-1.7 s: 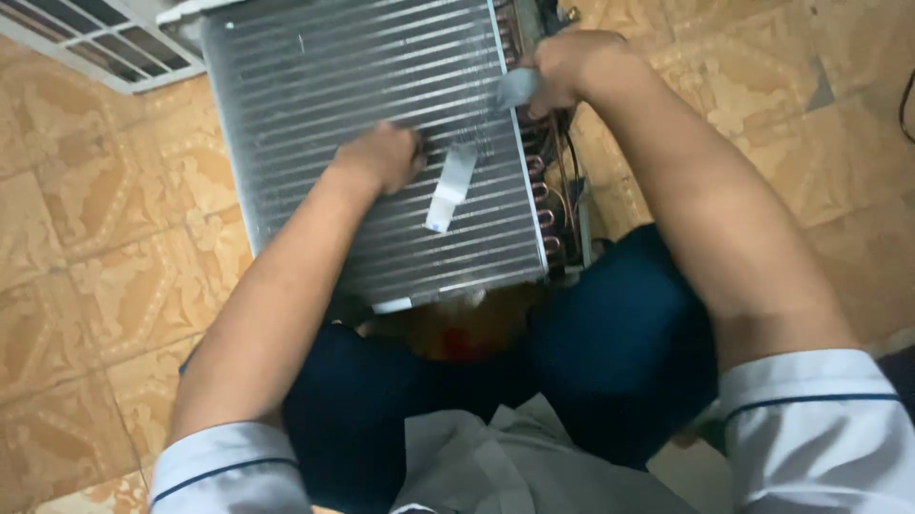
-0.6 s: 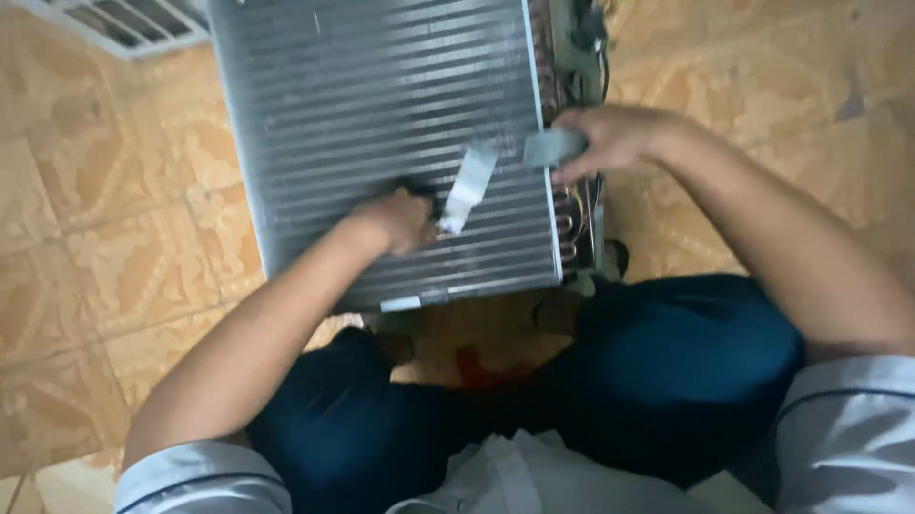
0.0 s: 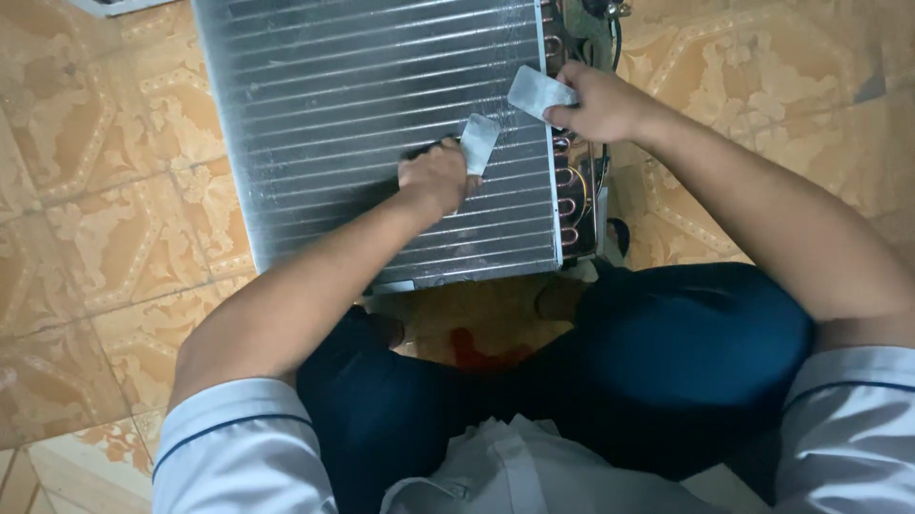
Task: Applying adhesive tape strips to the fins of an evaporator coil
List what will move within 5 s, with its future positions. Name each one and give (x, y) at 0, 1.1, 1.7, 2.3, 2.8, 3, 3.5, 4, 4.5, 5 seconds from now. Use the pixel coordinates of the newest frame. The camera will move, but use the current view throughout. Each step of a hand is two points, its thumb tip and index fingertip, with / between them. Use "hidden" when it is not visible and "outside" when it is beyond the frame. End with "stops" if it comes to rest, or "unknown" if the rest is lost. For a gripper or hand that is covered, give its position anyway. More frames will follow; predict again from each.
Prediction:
flat bent metal strip: (476, 151) (492, 131) (493, 131) (491, 133) (492, 134) (492, 130) (492, 133) (495, 131) (487, 124) (479, 112)
flat bent metal strip: (545, 96) (558, 126) (554, 129) (556, 130) (555, 128) (555, 127) (553, 129) (549, 126) (552, 117) (565, 104)
left hand: (475, 178)/(449, 168) (487, 137)/(492, 129) (489, 137)/(493, 134) (488, 138)/(497, 130) (489, 139)/(497, 134) (489, 137)/(498, 129) (490, 138)/(498, 135) (496, 135)/(503, 126) (487, 132)/(494, 113) (478, 122)/(484, 118)
right hand: (555, 116)/(562, 99) (546, 124)/(542, 122) (543, 127)/(540, 119) (547, 129)/(543, 118) (546, 127)/(543, 120) (546, 129)/(542, 125) (545, 130)/(538, 125) (540, 127)/(540, 121) (536, 117)/(539, 110) (553, 98)/(555, 83)

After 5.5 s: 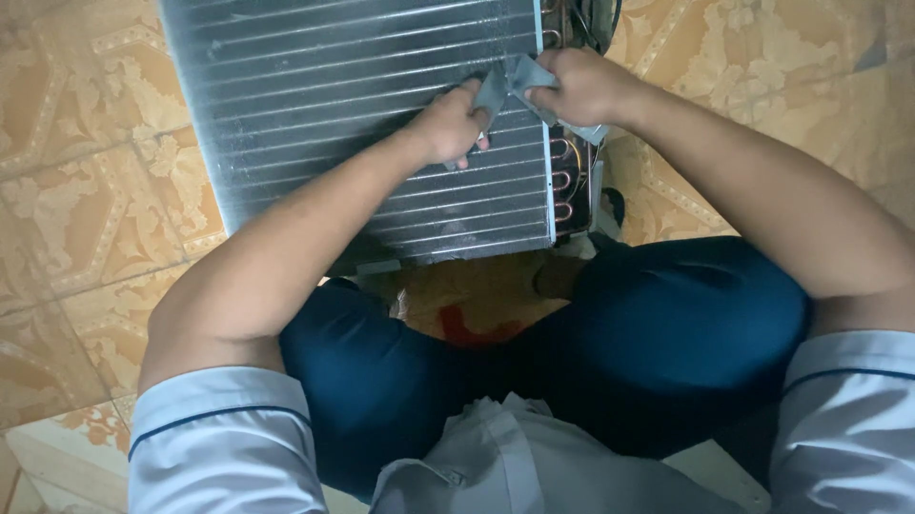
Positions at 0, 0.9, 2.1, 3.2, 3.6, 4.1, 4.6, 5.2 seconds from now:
flat bent metal strip: (486, 103) (490, 103) (445, 78) (487, 101) stops
flat bent metal strip: (546, 99) (548, 104) (563, 83) (537, 104) (538, 104) (537, 101) stops
left hand: (486, 110)/(490, 100) (488, 109)/(496, 106) (445, 96)/(444, 63) (479, 119)/(492, 102) (481, 119)/(491, 102) (483, 117)/(494, 101) (485, 116)/(494, 102) (484, 118)/(496, 109)
right hand: (535, 95)/(541, 88) (534, 100)/(543, 90) (551, 74)/(552, 61) (529, 95)/(529, 91) (532, 92)/(532, 74) stops

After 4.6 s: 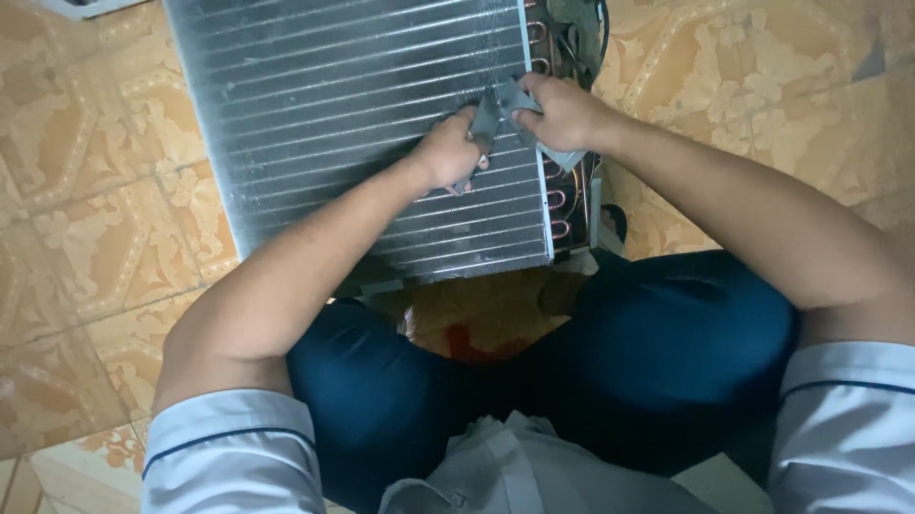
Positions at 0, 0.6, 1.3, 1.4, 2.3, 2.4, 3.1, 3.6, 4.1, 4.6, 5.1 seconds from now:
flat bent metal strip: (483, 123) (484, 122) (488, 123) (488, 124) (439, 120) (438, 119) (455, 139) (450, 156) (455, 147) (443, 127) (427, 126)
flat bent metal strip: (530, 121) (527, 118) (522, 112) (522, 113) (532, 104) (537, 97) (538, 96) (544, 103) (541, 105) (536, 81) (533, 90)
left hand: (479, 139)/(488, 124) (479, 140)/(490, 131) (484, 143)/(494, 122) (483, 146)/(493, 129) (427, 135)/(443, 106) (423, 135)/(440, 108) (413, 151)/(441, 130) (434, 179)/(426, 136) (430, 164)/(432, 131) (443, 141)/(452, 118) (427, 148)/(433, 118)
right hand: (522, 114)/(522, 98) (522, 112)/(519, 95) (523, 107)/(520, 98) (524, 110)/(522, 111) (536, 103)/(542, 82) (537, 103)/(548, 81) (543, 124)/(543, 70) (564, 119)/(579, 92) (567, 121)/(579, 93) (571, 107)/(571, 71) (556, 109)/(551, 71)

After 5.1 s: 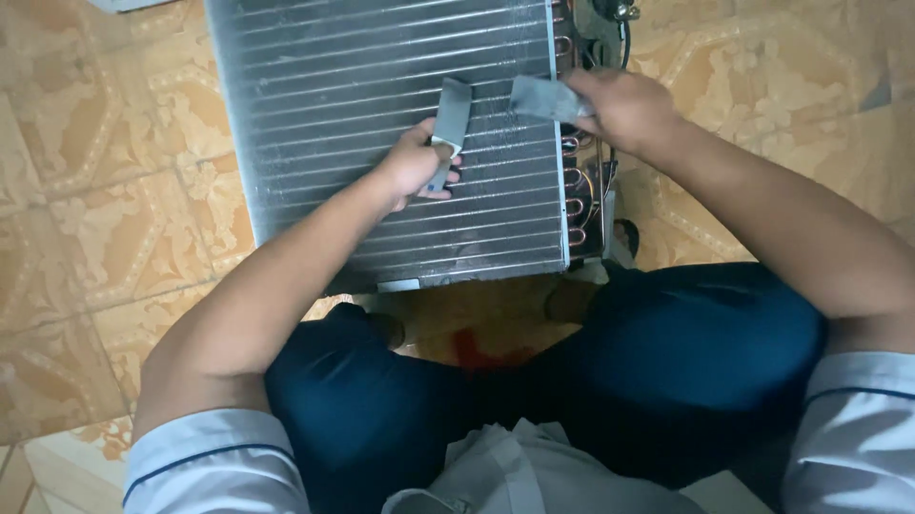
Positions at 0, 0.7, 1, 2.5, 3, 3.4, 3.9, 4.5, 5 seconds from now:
flat bent metal strip: (448, 131) (461, 128) (461, 127) (452, 123) (432, 101) (431, 109) (434, 111) (439, 115) (451, 121)
flat bent metal strip: (553, 100) (550, 70) (555, 81) (569, 76) (566, 82) (568, 92) (570, 95) (570, 77) (564, 96)
left hand: (446, 153)/(453, 123) (458, 149)/(465, 137) (456, 141)/(462, 128) (444, 163)/(448, 105) (437, 138)/(410, 99) (443, 137)/(411, 110) (442, 146)/(402, 99) (439, 150)/(410, 92) (451, 155)/(433, 110)
right hand: (576, 120)/(572, 82) (570, 102)/(590, 64) (571, 108)/(590, 70) (591, 112)/(600, 73) (587, 113)/(594, 72) (596, 118)/(595, 77) (598, 120)/(597, 79) (601, 102)/(597, 60) (580, 126)/(585, 92)

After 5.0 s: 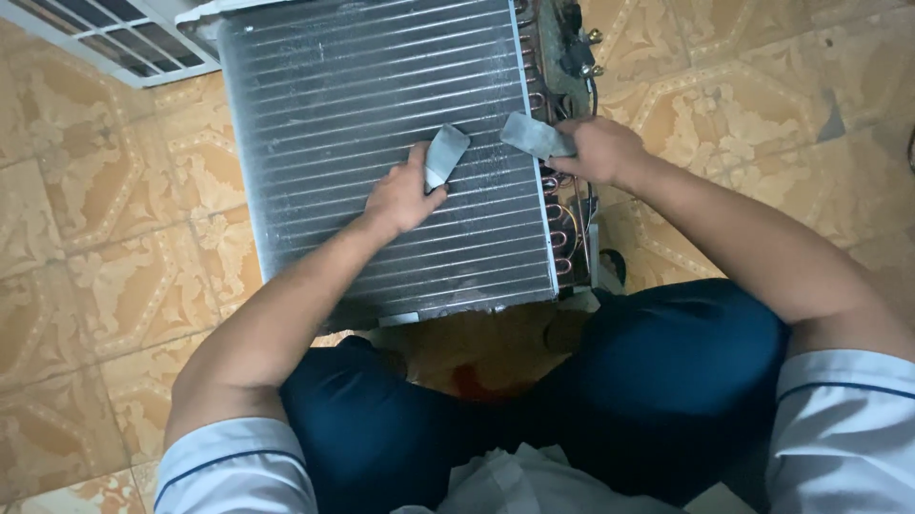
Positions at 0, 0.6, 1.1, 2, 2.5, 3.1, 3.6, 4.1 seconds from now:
flat bent metal strip: (442, 161) (440, 151) (453, 161) (460, 157) (474, 160) (480, 165) stops
left hand: (442, 191)/(425, 152) (440, 186)/(425, 142) (455, 197)/(441, 157) (451, 183)/(449, 152) (465, 185)/(469, 150) (473, 187)/(474, 151) (469, 181)/(469, 155) (475, 184)/(478, 169)

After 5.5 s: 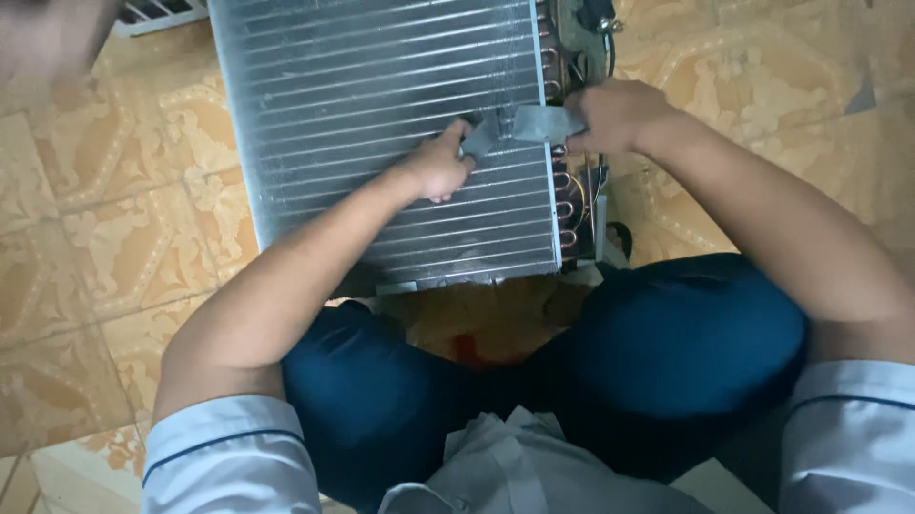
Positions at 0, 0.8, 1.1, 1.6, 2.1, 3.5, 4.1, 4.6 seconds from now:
flat bent metal strip: (480, 138) (442, 106) (456, 94) (458, 144) (462, 140) (465, 134) (466, 132) (454, 122)
flat bent metal strip: (552, 123) (558, 106) (577, 67) (568, 76) (572, 79) (573, 92) (553, 106) (552, 105)
left hand: (466, 155)/(474, 132) (428, 127)/(439, 113) (434, 117)/(448, 92) (431, 137)/(447, 113) (451, 147)/(440, 133) (456, 144)/(456, 128) (453, 161)/(439, 128) (446, 137)/(448, 117)
right hand: (575, 142)/(580, 113) (576, 128)/(578, 114) (584, 96)/(585, 83) (583, 102)/(582, 97) (591, 103)/(591, 88) (589, 110)/(588, 95) (566, 121)/(560, 114) (555, 123)/(539, 96)

